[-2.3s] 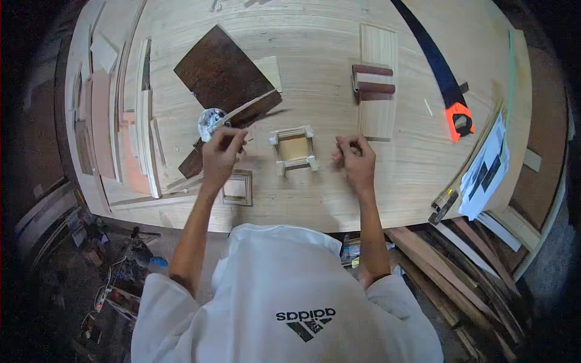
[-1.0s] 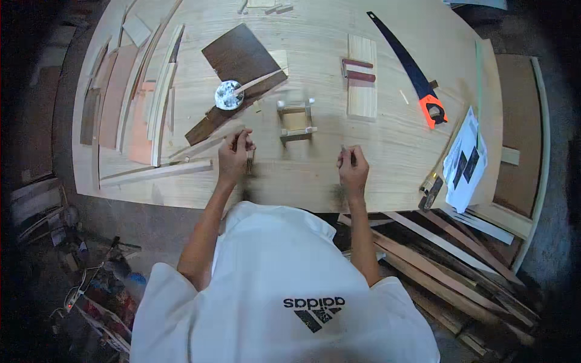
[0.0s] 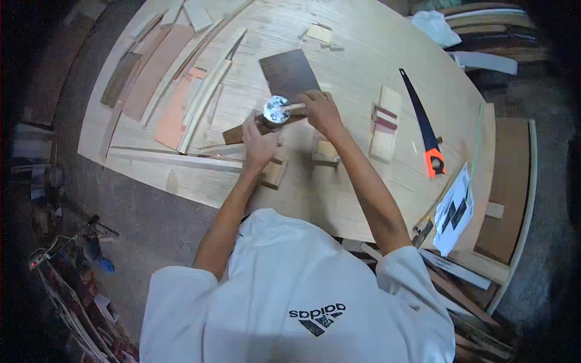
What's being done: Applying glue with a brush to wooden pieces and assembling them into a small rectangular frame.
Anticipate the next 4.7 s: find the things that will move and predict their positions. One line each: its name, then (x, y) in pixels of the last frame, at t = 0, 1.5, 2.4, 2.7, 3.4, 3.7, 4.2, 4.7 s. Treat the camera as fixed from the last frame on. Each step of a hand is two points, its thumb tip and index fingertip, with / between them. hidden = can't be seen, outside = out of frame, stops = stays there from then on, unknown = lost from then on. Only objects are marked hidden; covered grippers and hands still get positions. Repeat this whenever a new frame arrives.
wooden glue stick: (300, 105) (344, 173) (334, 168) (336, 167) (336, 166) (338, 165) (337, 166) (333, 167)
left hand: (276, 130)/(253, 109) (297, 152)/(296, 144) (316, 160)/(314, 149) (315, 159)/(313, 150) (315, 161)/(312, 151) (315, 161)/(314, 151) (312, 162)/(318, 157) (313, 160)/(312, 149)
right hand: (306, 108)/(299, 94) (348, 179)/(347, 175) (340, 180)/(341, 170) (341, 178)/(342, 170) (339, 175)/(340, 168) (343, 176)/(344, 167) (340, 176)/(342, 167) (336, 181)/(337, 170)

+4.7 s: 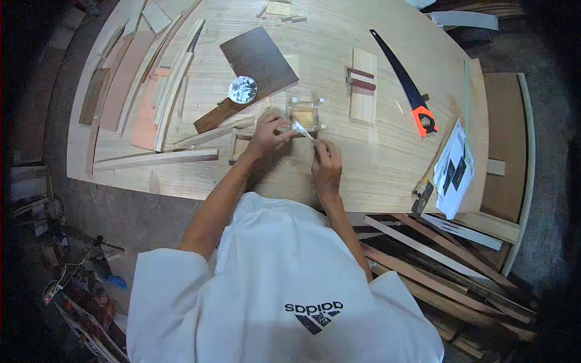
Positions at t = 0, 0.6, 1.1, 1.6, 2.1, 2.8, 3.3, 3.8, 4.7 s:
wooden glue stick: (311, 138) (312, 141) (314, 139) (314, 138) (308, 140) (340, 142) (339, 146) (333, 143) (334, 142)
left hand: (291, 135)/(288, 124) (292, 135)/(291, 125) (291, 135)/(290, 123) (290, 135)/(288, 126) (292, 136)/(289, 126) (296, 138)/(287, 112) (320, 145)/(311, 123) (320, 132)/(320, 124) (318, 134)/(320, 127)
right hand: (318, 152)/(316, 140) (316, 156)/(312, 144) (319, 147)/(320, 142) (320, 148)/(319, 143) (314, 151)/(313, 143) (341, 148)/(344, 146) (339, 154)/(342, 150) (335, 150)/(337, 147) (339, 152)/(340, 145)

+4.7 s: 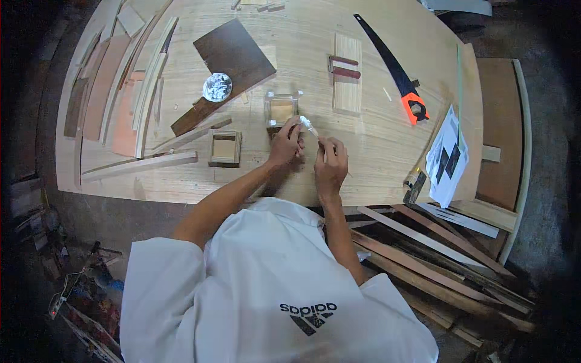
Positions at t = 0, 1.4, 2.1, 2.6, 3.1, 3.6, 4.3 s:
wooden glue stick: (316, 135) (318, 136) (311, 140) (326, 134) (327, 112) (315, 110) (317, 109)
left hand: (300, 127)/(302, 119) (300, 128)/(303, 120) (299, 128)/(303, 120) (302, 135)/(295, 113) (269, 97)/(272, 92) (294, 93)/(304, 89) (290, 107)/(298, 103)
right hand: (322, 146)/(323, 139) (323, 144)/(324, 141) (318, 147)/(318, 142) (329, 140)/(330, 137) (330, 120)/(331, 117) (321, 117)/(323, 114) (321, 118)/(323, 113)

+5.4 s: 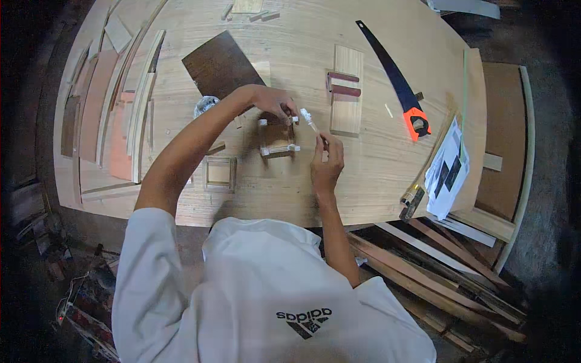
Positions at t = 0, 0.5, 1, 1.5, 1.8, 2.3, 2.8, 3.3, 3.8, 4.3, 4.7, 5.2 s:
wooden glue stick: (316, 130) (316, 130) (316, 133) (316, 131) (307, 132) (316, 130) (310, 134) (311, 133) (313, 133) (310, 134) (309, 131) (282, 132)
left hand: (289, 127)/(294, 121) (288, 127)/(293, 122) (290, 128)/(297, 123) (288, 127)/(293, 122) (288, 128)/(294, 123) (290, 128)/(298, 122) (289, 127)/(295, 121) (289, 127)/(293, 122) (289, 128)/(295, 123) (289, 127)/(297, 122) (283, 95)/(294, 86) (262, 134)/(263, 113)
right hand: (319, 141)/(321, 136) (319, 142)/(321, 136) (318, 143)/(321, 137) (319, 141)/(323, 135) (316, 142)/(319, 135) (320, 141)/(323, 136) (317, 144)/(319, 138) (316, 142)/(318, 137) (318, 143)/(321, 137) (318, 144)/(320, 139) (319, 144)/(324, 138) (297, 143)/(298, 136)

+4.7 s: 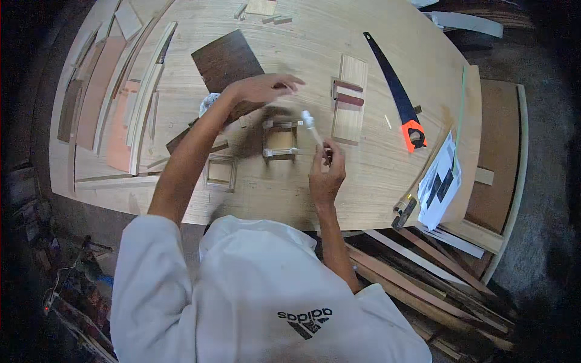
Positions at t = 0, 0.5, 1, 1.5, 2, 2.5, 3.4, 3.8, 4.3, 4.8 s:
wooden glue stick: (316, 135) (291, 134) (293, 135) (293, 135) (276, 132) (214, 112) (199, 124) stops
square wooden frame with dark panel: (221, 172) (221, 172) (221, 172) (221, 172) (221, 172) (221, 172) (226, 166) (272, 133) (304, 142) (304, 113)
left hand: (291, 98)/(302, 91) (267, 135)/(270, 114) (268, 132)/(272, 120) (267, 131)/(272, 120) (254, 131)/(256, 117) (217, 120)/(220, 124) (212, 165)/(206, 155) (228, 128)/(233, 107) (276, 138)/(276, 118) (278, 107)/(276, 97)
right hand: (322, 149)/(328, 143) (301, 147)/(303, 140) (304, 148)/(307, 140) (304, 149)/(306, 140) (282, 147)/(288, 142) (260, 164)/(260, 158) (234, 167)/(244, 151) (308, 143)/(304, 128) (324, 150)/(334, 135) (328, 123)/(332, 116)

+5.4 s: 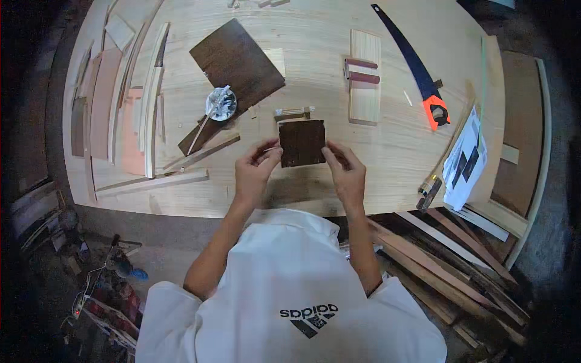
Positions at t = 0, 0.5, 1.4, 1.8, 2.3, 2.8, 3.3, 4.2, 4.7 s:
left hand: (278, 152)/(275, 140) (278, 153)/(274, 143) (278, 155)/(274, 145) (278, 155)/(274, 144) (277, 155)/(273, 144) (278, 142)/(265, 128) (279, 142)/(269, 129) (278, 139)/(270, 127) (257, 135)/(261, 132)
right hand: (328, 152)/(330, 143) (322, 151)/(326, 142) (321, 154)/(326, 145) (322, 156)/(325, 146) (321, 151)/(325, 144) (318, 137)/(328, 127) (314, 133)/(324, 123) (314, 134)/(324, 124) (339, 143)/(336, 144)

